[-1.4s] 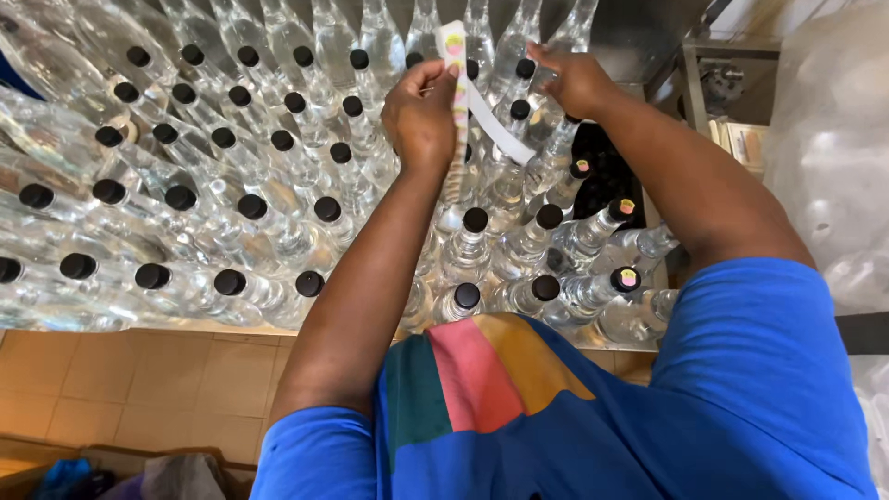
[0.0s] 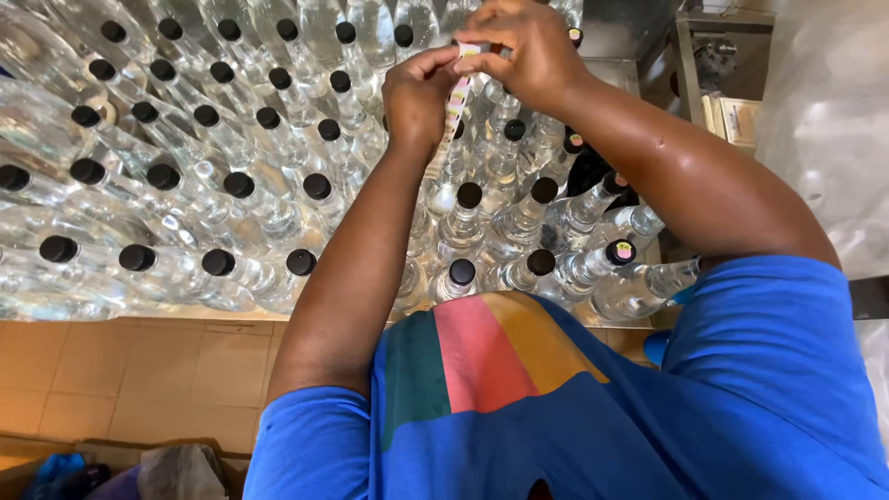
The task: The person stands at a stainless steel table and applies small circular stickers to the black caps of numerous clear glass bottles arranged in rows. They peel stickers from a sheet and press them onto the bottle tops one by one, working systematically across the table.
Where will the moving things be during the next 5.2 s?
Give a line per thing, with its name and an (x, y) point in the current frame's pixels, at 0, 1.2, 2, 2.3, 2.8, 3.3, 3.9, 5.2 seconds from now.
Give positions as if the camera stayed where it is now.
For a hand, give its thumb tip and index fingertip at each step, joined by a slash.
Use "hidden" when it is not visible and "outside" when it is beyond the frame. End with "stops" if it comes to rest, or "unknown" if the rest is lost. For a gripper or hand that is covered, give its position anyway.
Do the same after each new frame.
white strip of round stickers: (458, 92) (443, 72) (472, 99) (481, 58) (487, 82) (455, 57) (453, 55) (501, 112)
left hand: (461, 61)/(462, 48) (426, 45)/(435, 32) (469, 60)/(471, 54) (485, 68)/(490, 54) (481, 86)/(493, 71) (449, 56)/(452, 39) (452, 57)/(452, 39) (507, 114)/(522, 115)
right hand: (458, 60)/(457, 27) (565, 106)/(504, 73) (464, 71)/(465, 43) (488, 51)/(490, 46) (497, 67)/(495, 63) (537, 136)/(508, 124) (548, 138)/(509, 126) unknown

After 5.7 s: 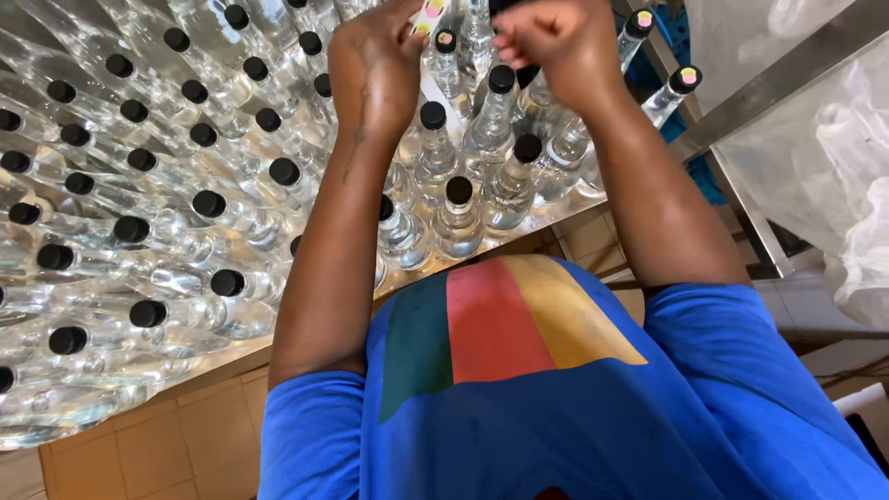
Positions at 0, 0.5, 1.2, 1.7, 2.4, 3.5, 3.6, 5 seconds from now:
white strip of round stickers: (429, 18) (430, 26) (499, 75) (450, 42) (476, 108) (374, 123) (373, 122) (378, 143)
left hand: (428, 35)/outside (427, 42)/(428, 17) (505, 76)/(515, 71) (444, 60)/(448, 68) (475, 131)/(474, 118) (356, 141)/(364, 123) (358, 142)/(366, 126) (401, 154)/(405, 150)
right hand: (510, 25)/(506, 39) (558, 110)/(489, 71) (496, 65)/(493, 41) (532, 138)/(528, 121) (520, 164)/(537, 116) (450, 214)/(445, 188) (450, 216)/(444, 191) (412, 158)/(394, 136)

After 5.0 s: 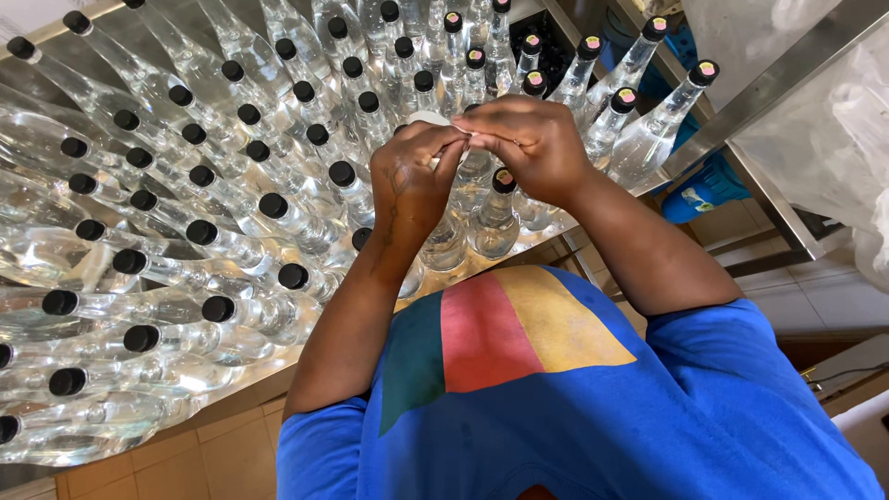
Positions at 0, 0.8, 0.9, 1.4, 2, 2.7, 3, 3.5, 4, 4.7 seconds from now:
white strip of round stickers: (442, 128) (415, 110) (415, 110) (419, 109) (436, 48) (350, 90) (362, 88) (405, 89) (397, 51) (322, 102)
left hand: (461, 137)/(464, 134) (413, 118)/(406, 104) (411, 117)/(406, 104) (416, 101)/(410, 95) (417, 60)/(424, 45) (334, 73)/(330, 67) (349, 72)/(342, 65) (392, 70)/(380, 65) (396, 81)/(400, 55) (319, 100)/(314, 101)
right hand: (473, 139)/(458, 118) (512, 124)/(461, 102) (511, 125)/(461, 103) (479, 114)/(471, 66) (432, 25)/(420, 33) (454, 67)/(419, 67) (474, 77)/(418, 72) (401, 69)/(376, 40) (395, 27)/(389, 33) (444, 32)/(392, 30)

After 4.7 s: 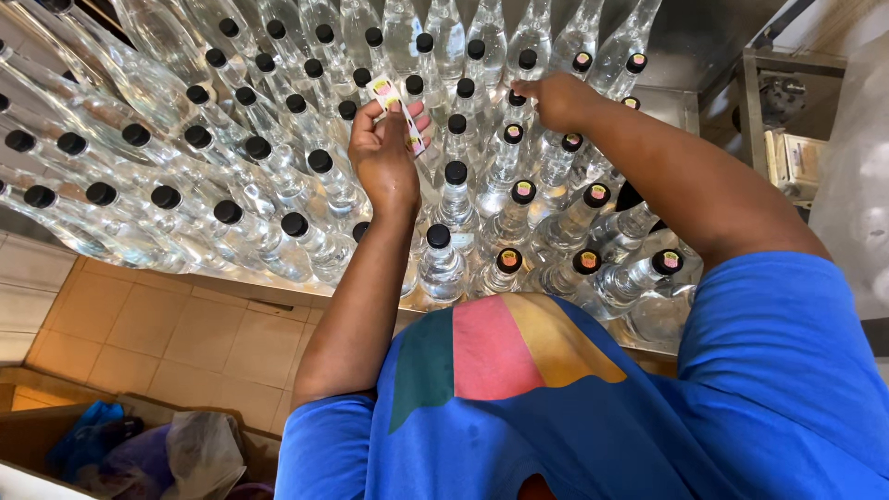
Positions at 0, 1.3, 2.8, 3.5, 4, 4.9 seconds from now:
white strip of round stickers: (396, 111) (453, 108) (421, 118) (394, 122) (381, 114) (387, 126)
left hand: (393, 108)/(390, 107) (440, 122)/(445, 110) (424, 130)/(419, 108) (396, 141)/(390, 122) (381, 133)/(376, 123) (392, 139)/(387, 122)
right hand: (553, 107)/(512, 81) (457, 80)/(455, 92) (418, 123)/(406, 96) (477, 58)/(454, 36) (504, 67)/(466, 31) (379, 127)/(373, 109)

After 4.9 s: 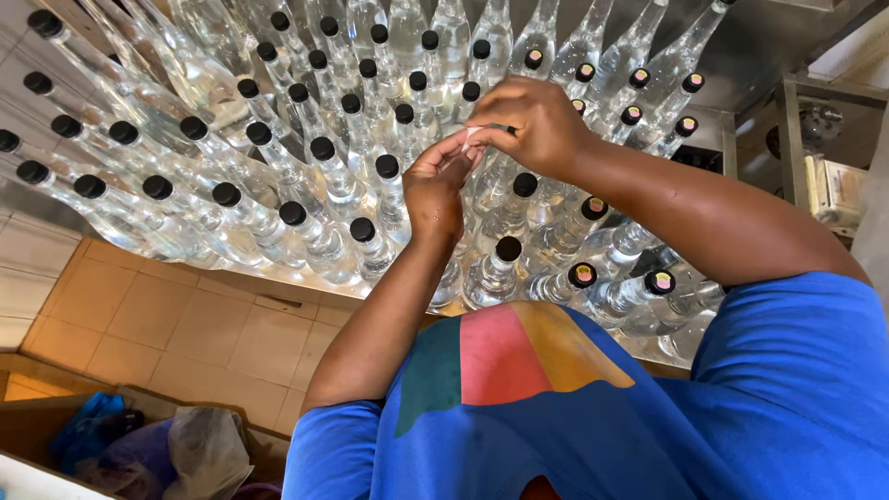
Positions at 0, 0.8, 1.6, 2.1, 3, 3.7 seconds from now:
left hand: (471, 150)/(466, 132) (462, 146)/(457, 133) (459, 144)/(457, 135) (462, 141)/(466, 142) (443, 141)/(447, 148) (445, 140)/(451, 146)
right hand: (468, 138)/(464, 120) (538, 108)/(515, 88) (487, 111)/(488, 99) (469, 144)/(469, 137) (516, 124)/(518, 126) (517, 123)/(516, 127)

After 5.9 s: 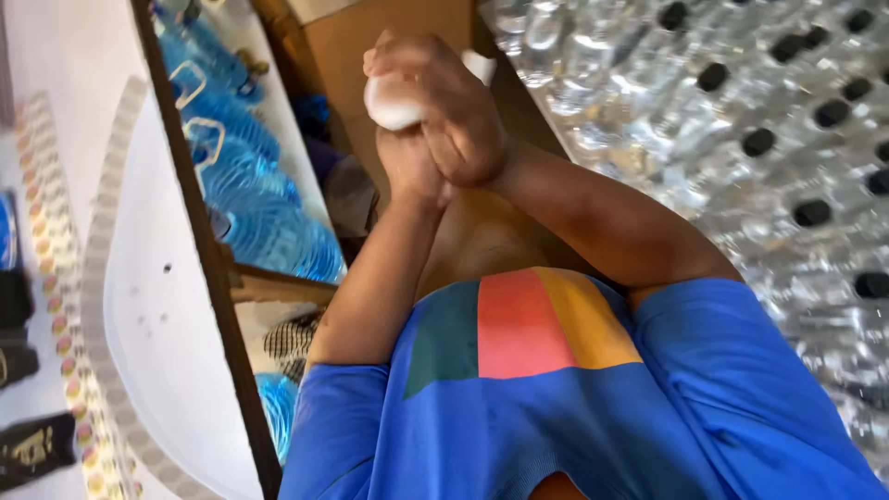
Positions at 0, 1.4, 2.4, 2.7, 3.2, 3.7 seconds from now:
white strip of round stickers: (400, 103) (278, 50) hidden hidden hidden hidden
long strip of round stickers: (94, 278) (94, 278) (94, 278) (94, 278) (94, 278) (345, 12)
left hand: (438, 105)/(434, 93) (268, 84)/(284, 67) (302, 111)/(300, 130) (308, 105)/(289, 107) (147, 110)/(115, 102) outside
right hand: (423, 100)/(390, 69) (262, 42)/(265, 56) (389, 124)/(389, 142) (353, 177)/(362, 203) (228, 52)/(223, 58) outside

